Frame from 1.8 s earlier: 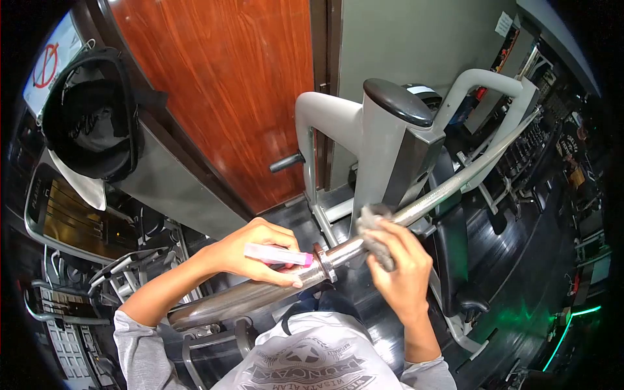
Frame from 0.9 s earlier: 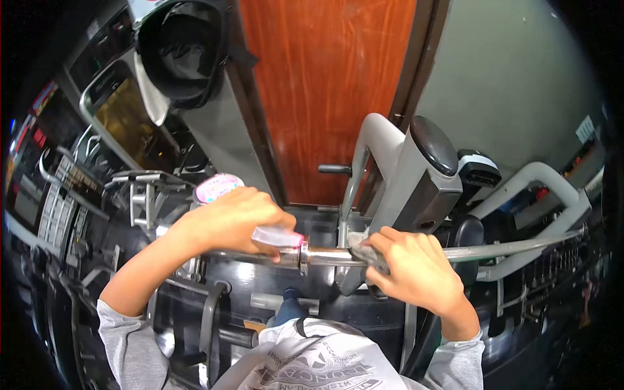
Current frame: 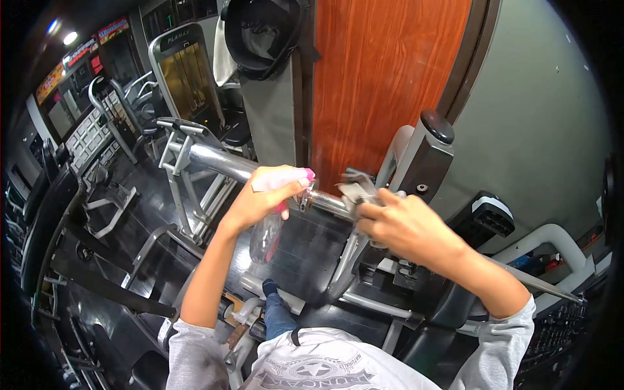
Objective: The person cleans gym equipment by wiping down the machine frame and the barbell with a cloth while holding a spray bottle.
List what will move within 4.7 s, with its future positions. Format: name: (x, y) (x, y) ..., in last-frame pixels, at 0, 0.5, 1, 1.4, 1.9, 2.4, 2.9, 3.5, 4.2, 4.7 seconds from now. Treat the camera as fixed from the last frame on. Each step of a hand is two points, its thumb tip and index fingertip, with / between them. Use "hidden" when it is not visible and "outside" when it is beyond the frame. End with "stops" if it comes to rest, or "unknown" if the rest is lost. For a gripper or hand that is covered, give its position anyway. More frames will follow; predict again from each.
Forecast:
clear spray bottle with pink nozzle: (269, 216) (268, 217) (274, 218) (273, 218) (273, 217) (281, 224) (331, 221) (357, 151) (355, 109) (364, 116)
gray cleaning cloth: (359, 193) (315, 211) (339, 217) (372, 241) (349, 220) (425, 232) (442, 228) (475, 176) (440, 121) (448, 126)
left hand: (304, 182)/(310, 179) (292, 177)/(306, 177) (289, 180)/(303, 180) (290, 181)/(303, 182) (290, 184)/(305, 182) (301, 188)/(309, 189) (383, 164)/(381, 170) (426, 116)/(422, 118) (383, 109)/(374, 120) (391, 116)/(377, 129)
right hand: (381, 228)/(367, 222) (326, 229)/(323, 222) (341, 230)/(340, 225) (379, 242)/(379, 231) (353, 197)/(352, 191) (436, 227)/(423, 202) (462, 211)/(459, 197) (476, 168)/(483, 152) (432, 108)/(432, 105) (441, 114)/(438, 108)

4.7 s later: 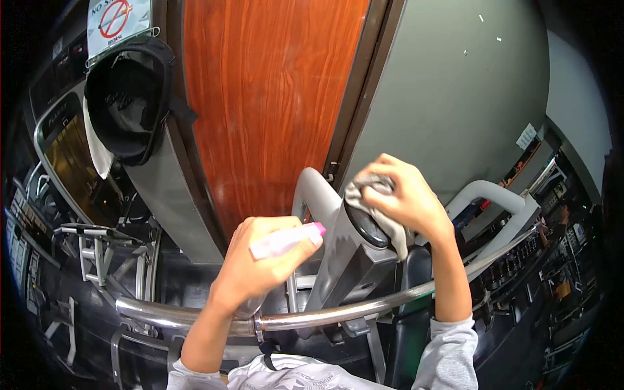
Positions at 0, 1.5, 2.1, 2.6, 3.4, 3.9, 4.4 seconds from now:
clear spray bottle with pink nozzle: (283, 242) (260, 277) (269, 281) (268, 279) (253, 271) (246, 271) (251, 275)
gray cleaning cloth: (376, 203) (342, 213) (333, 234) (322, 238) (316, 233) (323, 254) (326, 252)
left hand: (317, 237)/(301, 248) (278, 270)/(269, 263) (288, 276)/(279, 267) (285, 277)/(277, 271) (266, 261)/(257, 258) (253, 258)/(241, 257) (260, 265)/(248, 261)
right hand: (366, 192)/(359, 180) (353, 221)/(340, 202) (346, 237)/(332, 225) (359, 260)/(360, 256) (338, 254)/(335, 249) (345, 243)/(328, 248) (344, 249)/(333, 243)

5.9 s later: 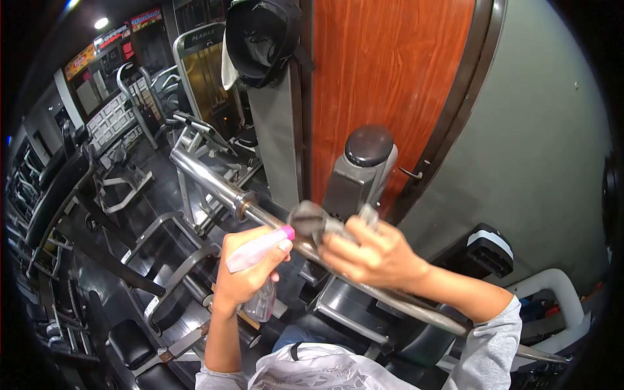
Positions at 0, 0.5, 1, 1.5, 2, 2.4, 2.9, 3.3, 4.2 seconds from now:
clear spray bottle with pink nozzle: (259, 278) (273, 260) (296, 289) (325, 295) (329, 290) (328, 294) (329, 296) (331, 295) (376, 287)
gray cleaning cloth: (318, 224) (366, 199) (383, 155) (390, 143) (390, 155) (357, 218) (353, 219) (360, 198) (382, 169)
left hand: (288, 240)/(288, 248) (298, 222)/(304, 229) (319, 237)/(317, 244) (325, 253)/(328, 253) (311, 261)/(315, 241) (314, 267)/(320, 250) (321, 282)/(324, 260) (326, 275)/(326, 255) (386, 231)/(379, 229)
right hand: (340, 250)/(330, 245) (358, 222)/(361, 217) (370, 183)/(380, 165) (378, 157)/(387, 141) (382, 157)/(387, 142) (339, 238)/(351, 223) (340, 239)/(345, 231) (339, 229)/(349, 217) (376, 173)/(379, 157)

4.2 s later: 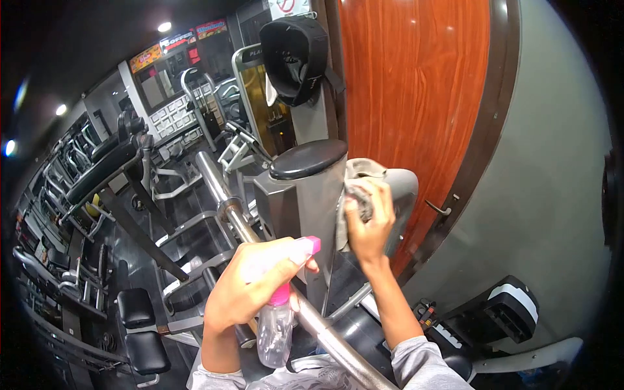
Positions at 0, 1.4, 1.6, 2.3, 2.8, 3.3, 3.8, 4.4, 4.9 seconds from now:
clear spray bottle with pink nozzle: (277, 307) (338, 265) (338, 264) (338, 262) (337, 264) (341, 245) (229, 295) (245, 346) (233, 315)
gray cleaning cloth: (357, 193) (379, 193) (395, 189) (383, 207) (388, 187) (390, 221) (367, 264) (335, 278) (313, 301)
left hand: (299, 253)/(311, 253) (362, 244)/(361, 247) (360, 248)/(360, 247) (359, 251)/(359, 242) (357, 247)/(360, 239) (355, 216)/(366, 202) (230, 224)/(264, 220) (264, 294)/(272, 314) (235, 283)/(258, 277)
right hand: (349, 197)/(353, 180) (377, 196)/(378, 182) (394, 184)/(395, 175) (375, 207)/(381, 197) (385, 183)/(388, 173) (389, 206)/(382, 197) (358, 260)/(345, 248) (319, 277)/(309, 261) (318, 322)/(306, 293)

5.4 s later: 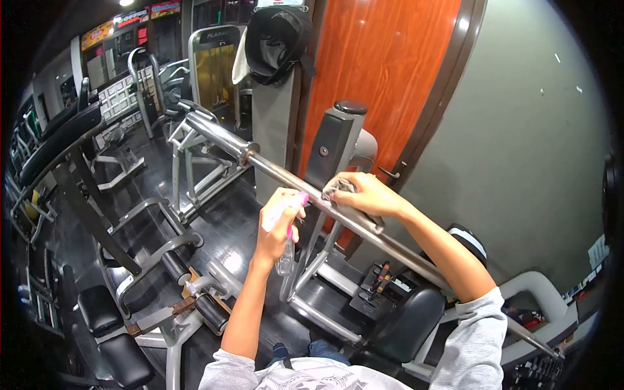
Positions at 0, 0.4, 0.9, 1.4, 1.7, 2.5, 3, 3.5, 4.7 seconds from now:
clear spray bottle with pink nozzle: (288, 237) (286, 237) (281, 236) (283, 222) (284, 217) (289, 236) (318, 254) (316, 260) (321, 268)
gray cleaning cloth: (349, 199) (377, 218) (342, 209) (343, 207) (367, 229) (395, 229) (367, 229) (379, 230) (403, 305)
left hand: (296, 199)/(305, 198) (295, 200)/(306, 199) (297, 202)/(306, 202) (299, 204)/(307, 203) (298, 206)/(307, 204) (295, 203)/(306, 202) (341, 232)/(336, 231) (351, 241)/(341, 244) (351, 245)/(347, 247)
right hand: (332, 194)/(331, 190) (370, 227)/(366, 214) (347, 231)/(342, 225) (336, 226)/(332, 218) (366, 246)/(362, 232) (386, 229)/(387, 221) (362, 233)/(364, 220) (364, 252)/(363, 237) (420, 288)/(410, 281)

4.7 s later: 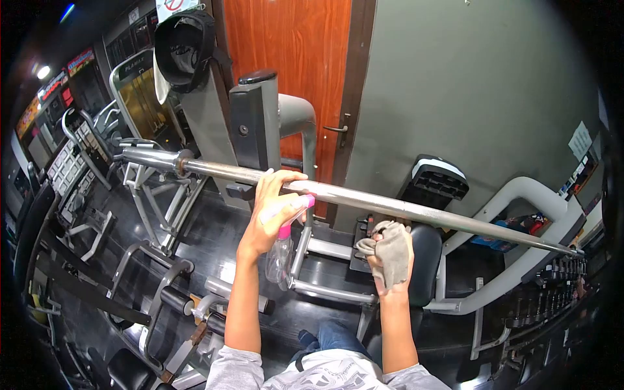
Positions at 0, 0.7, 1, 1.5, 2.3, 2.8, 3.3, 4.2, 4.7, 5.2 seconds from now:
clear spray bottle with pink nozzle: (282, 244) (286, 224) (285, 222) (286, 229) (321, 227) (328, 216) (330, 216) (353, 222) (351, 223) (357, 218)
gray cleaning cloth: (388, 252) (323, 191) (390, 205) (360, 189) (405, 220) (364, 247) (402, 254) (449, 213) (436, 207) (396, 208)
left hand: (300, 209)/(303, 213) (304, 213)/(303, 202) (303, 216)/(301, 204) (300, 217)/(302, 211) (334, 193)/(335, 196) (349, 176)/(352, 189) (349, 177)/(353, 189) (387, 181)/(381, 198) (382, 188)/(377, 201) (382, 199)/(375, 201)
right hand: (399, 228)/(386, 224) (322, 204)/(316, 182) (386, 218)/(385, 198) (352, 184)/(351, 179) (399, 241)/(405, 222) (391, 226)/(382, 227) (410, 240)/(408, 231) (449, 213)/(445, 205) (427, 203)/(414, 198) (399, 223)/(403, 209)

